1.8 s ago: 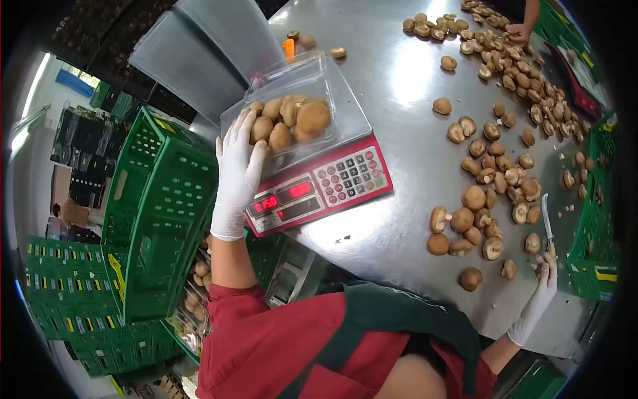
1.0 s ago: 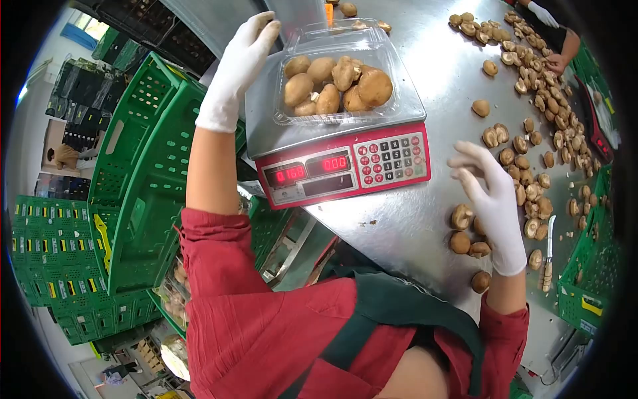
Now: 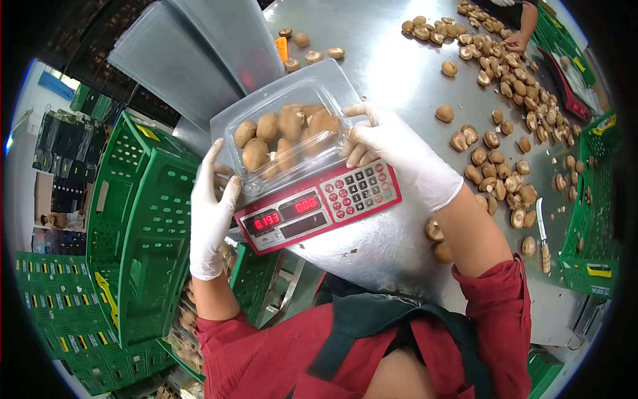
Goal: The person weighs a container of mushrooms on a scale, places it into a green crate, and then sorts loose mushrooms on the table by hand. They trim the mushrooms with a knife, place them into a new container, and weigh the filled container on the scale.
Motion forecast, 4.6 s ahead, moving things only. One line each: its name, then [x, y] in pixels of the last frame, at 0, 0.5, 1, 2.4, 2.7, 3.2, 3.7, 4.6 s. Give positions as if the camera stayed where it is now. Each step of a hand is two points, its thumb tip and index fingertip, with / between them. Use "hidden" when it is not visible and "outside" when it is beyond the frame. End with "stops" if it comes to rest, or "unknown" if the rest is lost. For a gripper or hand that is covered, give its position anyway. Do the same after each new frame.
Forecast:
clear plastic clamshell container: [286, 138] [307, 143] [312, 140] [115, 175] [122, 192] [122, 192] [122, 192] [150, 240]
green plastic crate: [142, 229] [142, 229] [142, 229] [142, 229] [142, 229] [142, 250] [156, 316] [181, 252]
left hand: [236, 181]/[224, 144] [269, 202]/[236, 159] [156, 182]/[144, 151] [100, 183]/[111, 179] [124, 242]/[127, 230] [103, 272]/[98, 284] [161, 345]/[158, 362] [138, 246]/[129, 249]
right hand: [345, 131]/[344, 118] [375, 154]/[369, 135] [431, 178]/[418, 167] [386, 232]/[377, 215] [422, 208]/[416, 201] [426, 238]/[419, 223] [406, 244]/[394, 232] [465, 251]/[459, 235]

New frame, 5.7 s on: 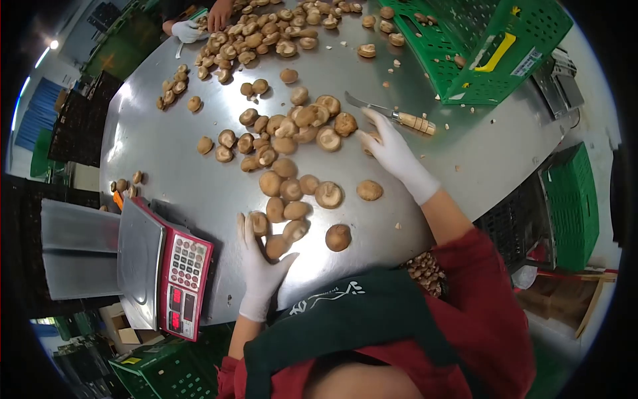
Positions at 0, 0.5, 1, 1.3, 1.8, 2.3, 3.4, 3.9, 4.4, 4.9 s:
bunch of brown mushrooms: [299, 180] [319, 172] [398, 236] [453, 269] hidden hidden hidden hidden hidden hidden
bunch of brown mushrooms: [249, 135] [249, 135] [249, 135] [249, 135] [249, 135] [277, 138] [412, 225] hidden hidden hidden
left hand: [294, 254]/[247, 215] [320, 204]/[284, 175] [417, 236]/[408, 199] [455, 277]/[474, 262] [396, 289]/[401, 274] [211, 156]/[197, 153] [416, 223]/[416, 196] [432, 272]/[448, 258] [280, 247]/[282, 232] [109, 188]/[109, 180]
right hand: [359, 134]/[366, 110] [314, 131]/[306, 131] [412, 201]/[403, 197] [473, 262]/[466, 251] [443, 233]/[434, 221] [283, 73]/[287, 62] [432, 199]/[421, 194] [462, 279]/[458, 272] [393, 126]/[390, 102] [404, 120]/[399, 105]

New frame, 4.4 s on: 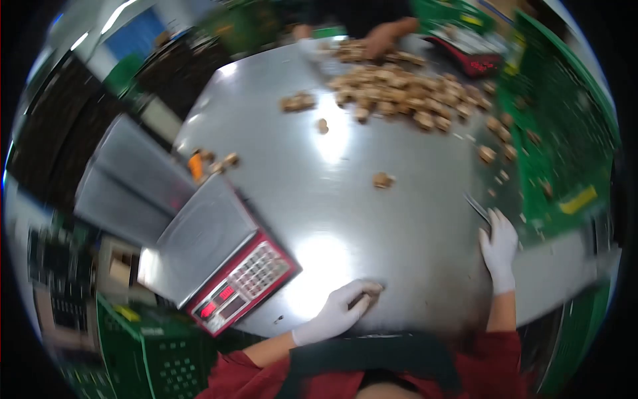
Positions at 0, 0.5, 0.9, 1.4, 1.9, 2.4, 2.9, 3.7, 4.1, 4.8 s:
clear plastic clamshell container: hidden hidden hidden hidden hidden [98, 159] [105, 150] [207, 225] stops
brown mushroom: hidden [197, 151] [208, 136] [220, 136] [340, 194] [384, 225] [381, 225] [487, 351] hidden hidden
left hand: [369, 299]/[378, 288] [198, 151]/[200, 144] [216, 144]/[216, 133] [217, 124]/[250, 140] [162, 165]/[164, 151] [85, 193]/[82, 193] [104, 194]/[102, 187] [353, 206]/[345, 188] [392, 175]/[388, 157] [354, 81]/[359, 82]
right hand: [487, 232]/[493, 212] [494, 229]/[495, 215] [495, 230]/[496, 215] [388, 198]/[385, 166] [320, 209]/[325, 176] [367, 232]/[371, 208] [367, 230]/[373, 206] [485, 355]/[497, 336] [491, 189]/[495, 178] [440, 81]/[437, 79]

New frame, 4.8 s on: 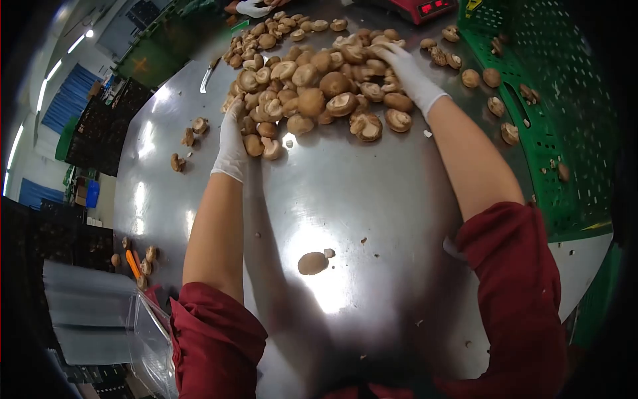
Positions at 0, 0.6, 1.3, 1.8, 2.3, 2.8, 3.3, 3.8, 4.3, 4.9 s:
bunch of brown mushrooms: [319, 92] [319, 145] [333, 282] [357, 294] [350, 302] stops
brown mushroom: hidden hidden hidden [394, 335] [417, 359] [390, 388] [315, 385] [287, 378] [298, 378] [179, 395]
brown mushroom: hidden hidden hidden [307, 257] [307, 257] [307, 257] [304, 257] [348, 279] [334, 355] [348, 382]
left hand: [241, 100]/[253, 95] [269, 117]/[286, 108] [290, 298]/[278, 277] [327, 356]/[323, 339] [331, 382]/[338, 368] outside/[400, 382] outside/[316, 371] [276, 367]/[287, 371] [321, 391]/[309, 362] outside
right hand: [376, 48]/[371, 44] [331, 86]/[320, 81] [366, 302]/[354, 263] [427, 313]/[435, 284] [435, 369]/[415, 335] [414, 385]/[385, 383] [325, 274]/[304, 252] [365, 270]/[322, 283] [328, 371]/[313, 352] outside/[330, 380]

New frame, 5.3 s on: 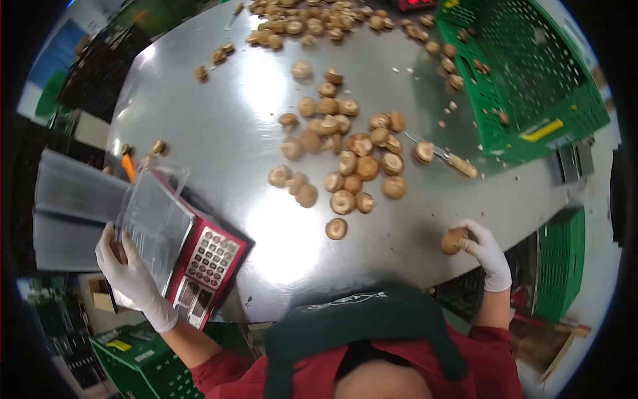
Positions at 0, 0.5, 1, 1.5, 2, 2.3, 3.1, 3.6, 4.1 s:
brown mushroom: [119, 251] [163, 246] stops
brown mushroom: hidden [366, 141] [339, 136] [360, 128] [405, 136] [427, 168] [440, 175] stops
brown mushroom: hidden [329, 104] [329, 104] [329, 104] [331, 102] [327, 105] [350, 178] [338, 199] [349, 218]
brown mushroom: [394, 187] [394, 187] [394, 187] [394, 187] [394, 187] [394, 187] [392, 186] [382, 185] [378, 199]
left hand: [122, 233]/[110, 225] [250, 173]/[251, 137] [294, 137]/[292, 123] [323, 146]/[322, 135] [325, 113]/[333, 96] [320, 115]/[328, 98] [331, 174]/[354, 165] [328, 199]/[343, 181] [362, 219]/[365, 198]
right hand: [458, 246]/[451, 230] [439, 207]/[436, 192] [343, 145]/[343, 127] [372, 131]/[360, 121] [418, 140]/[400, 134] [427, 177]/[429, 163] [412, 180]/[393, 172] [407, 177]/[378, 173] [382, 216]/[392, 184]

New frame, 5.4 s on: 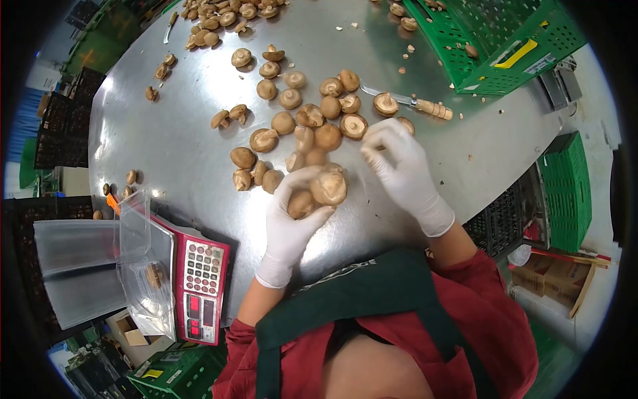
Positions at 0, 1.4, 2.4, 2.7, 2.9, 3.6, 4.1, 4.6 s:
brown mushroom: [301, 204] [151, 299] stops
brown mushroom: [328, 187] hidden [153, 271] stops
brown mushroom: hidden hidden hidden [321, 130] [312, 121] [341, 163] [345, 158] [345, 158]
brown mushroom: [272, 181] [272, 181] [278, 196] [274, 203] [273, 191] [263, 195] [255, 198] [262, 191]
left hand: [333, 210]/[316, 175] [180, 259]/[164, 242] [294, 221]/[286, 197] [279, 223]/[267, 200] [277, 216]/[267, 189] [280, 203]/[281, 176] [251, 216]/[242, 178] [246, 204]/[251, 170]
right hand: [359, 153]/[367, 148] [337, 107]/[328, 91] [348, 120]/[344, 120] [333, 134]/[322, 120] [320, 128]/[308, 119] [337, 169]/[334, 148] [398, 123]/[389, 102] [425, 120]/[424, 105]

